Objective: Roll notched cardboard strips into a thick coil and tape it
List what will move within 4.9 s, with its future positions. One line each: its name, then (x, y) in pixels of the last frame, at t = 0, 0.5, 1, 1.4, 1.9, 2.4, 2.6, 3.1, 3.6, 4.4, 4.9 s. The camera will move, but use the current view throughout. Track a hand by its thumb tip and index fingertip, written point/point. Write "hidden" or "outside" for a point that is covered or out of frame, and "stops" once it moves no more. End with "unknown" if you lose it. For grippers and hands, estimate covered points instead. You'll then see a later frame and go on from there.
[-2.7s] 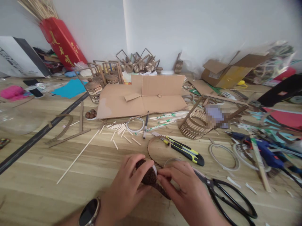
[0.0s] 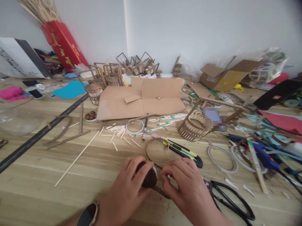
left hand: (139, 182)/(153, 166) (141, 182)/(154, 166) (141, 184)/(155, 167) (141, 184)/(155, 167) (145, 182)/(152, 164) (139, 182)/(153, 166) stops
right hand: (167, 172)/(164, 180) (164, 175)/(160, 183) (167, 175)/(163, 181) (162, 171)/(160, 177) (154, 185)/(158, 180) (159, 175)/(156, 180) (159, 175)/(156, 180) (160, 176)/(155, 181) (160, 176)/(155, 181) (161, 173)/(157, 180) (162, 173)/(157, 180)

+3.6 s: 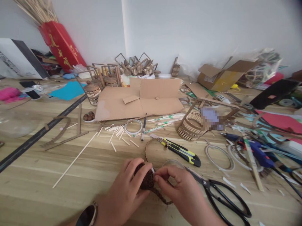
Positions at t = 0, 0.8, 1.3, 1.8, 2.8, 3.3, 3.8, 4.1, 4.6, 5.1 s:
coiled brown cardboard strip: (147, 177) (147, 177) (146, 175) (148, 176) (148, 177) (151, 185) (148, 180) (141, 171) (140, 169) (148, 180)
left hand: (139, 184)/(152, 167) (138, 184)/(152, 166) (137, 182)/(151, 164) (137, 185)/(153, 167) (139, 184)/(153, 167) (141, 189)/(156, 166) (139, 187)/(151, 165) (140, 179)/(142, 155) (143, 178)/(141, 154) (146, 193)/(151, 165)
right hand: (158, 176)/(154, 181) (160, 173)/(155, 180) (160, 173)/(156, 180) (163, 175)/(160, 183) (162, 174)/(159, 179) (174, 160)/(173, 166) (248, 162)/(238, 151) (206, 164)/(203, 161) (157, 179)/(157, 182) (161, 176)/(161, 179)

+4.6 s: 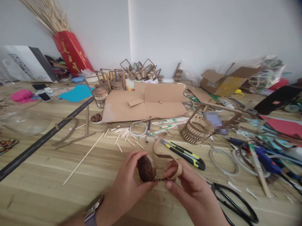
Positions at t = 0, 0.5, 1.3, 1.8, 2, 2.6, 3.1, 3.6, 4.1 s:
coiled brown cardboard strip: (147, 169) (154, 180) (160, 191) (163, 196) (163, 198) (160, 184) (153, 175) stops
left hand: (148, 178)/(147, 154) (152, 194)/(157, 166) (156, 198)/(166, 178) (159, 199)/(165, 190) (156, 201)/(163, 197) (145, 185)/(163, 182) (146, 183)/(153, 159) (138, 183)/(161, 169) (144, 184)/(157, 163)
right hand: (164, 179)/(164, 182) (167, 176)/(168, 179) (170, 174)/(168, 180) (166, 171)/(167, 179) (164, 173)/(165, 181) (164, 177)/(175, 195) (157, 177)/(157, 189) (158, 180)/(157, 186) (154, 180)/(149, 184)

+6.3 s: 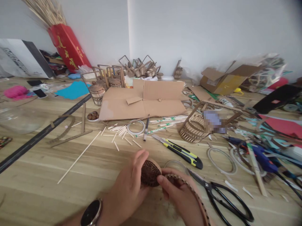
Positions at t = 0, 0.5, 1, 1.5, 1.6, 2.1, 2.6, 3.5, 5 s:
coiled brown cardboard strip: (151, 173) (151, 174) (150, 173) (151, 175) (150, 174) (149, 180) (153, 200) (159, 210) (154, 199)
thin roll of double-sided tape: (176, 174) (176, 174) (176, 174) (176, 174) (176, 174) (175, 170) (168, 168) (156, 167) (148, 161)
left hand: (143, 178)/(148, 154) (140, 180)/(154, 160) (147, 180)/(149, 156) (143, 184)/(154, 160) (142, 182)/(153, 158) (146, 194)/(156, 166) outside/(161, 182) outside/(167, 191) outside/(162, 182)
right hand: (156, 175)/(153, 177) (153, 178)/(151, 181) (152, 179)/(150, 181) (148, 184)/(147, 186) (147, 189)/(146, 185) (177, 182)/(177, 187) (177, 163)/(175, 164) (167, 165)/(166, 163) (183, 151)/(183, 154)

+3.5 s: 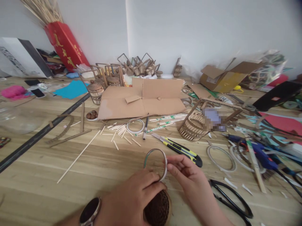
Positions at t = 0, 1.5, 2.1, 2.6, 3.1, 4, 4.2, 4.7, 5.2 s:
coiled brown cardboard strip: (158, 208) (154, 197) (151, 179) (151, 178) (150, 178) (154, 187) (154, 185) (148, 174) (147, 174)
thin roll of double-sided tape: (155, 165) (147, 160) (140, 157) stops
small piece of white tape: hidden (186, 153) (163, 185) (160, 179) (159, 177) (161, 183) (161, 184) (156, 172) (155, 171)
left hand: outside/(166, 189) outside/(161, 180) (155, 197)/(157, 164) (153, 198)/(156, 162) (155, 199)/(156, 163) (152, 204)/(162, 172) (153, 202)/(159, 169) (143, 187)/(151, 158) (142, 186)/(149, 158)
right hand: (166, 163)/(165, 161) (182, 149)/(182, 152) (165, 184)/(164, 182) (159, 183)/(159, 178) (158, 184)/(158, 173) (161, 179)/(157, 162) (152, 193)/(154, 163) (161, 179)/(158, 181) (158, 178)/(156, 181)

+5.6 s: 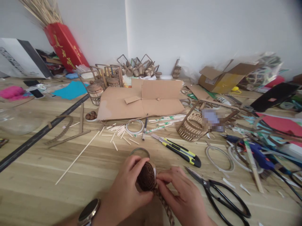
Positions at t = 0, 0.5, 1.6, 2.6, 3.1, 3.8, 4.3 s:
coiled brown cardboard strip: (146, 176) (146, 176) (146, 176) (147, 176) (146, 176) (145, 174) (144, 170)
right hand: (159, 178)/(155, 182) (158, 179)/(154, 182) (160, 177)/(156, 183) (164, 174)/(161, 183) (186, 155)/(184, 157) (195, 150)/(188, 147) (162, 193)/(159, 196)

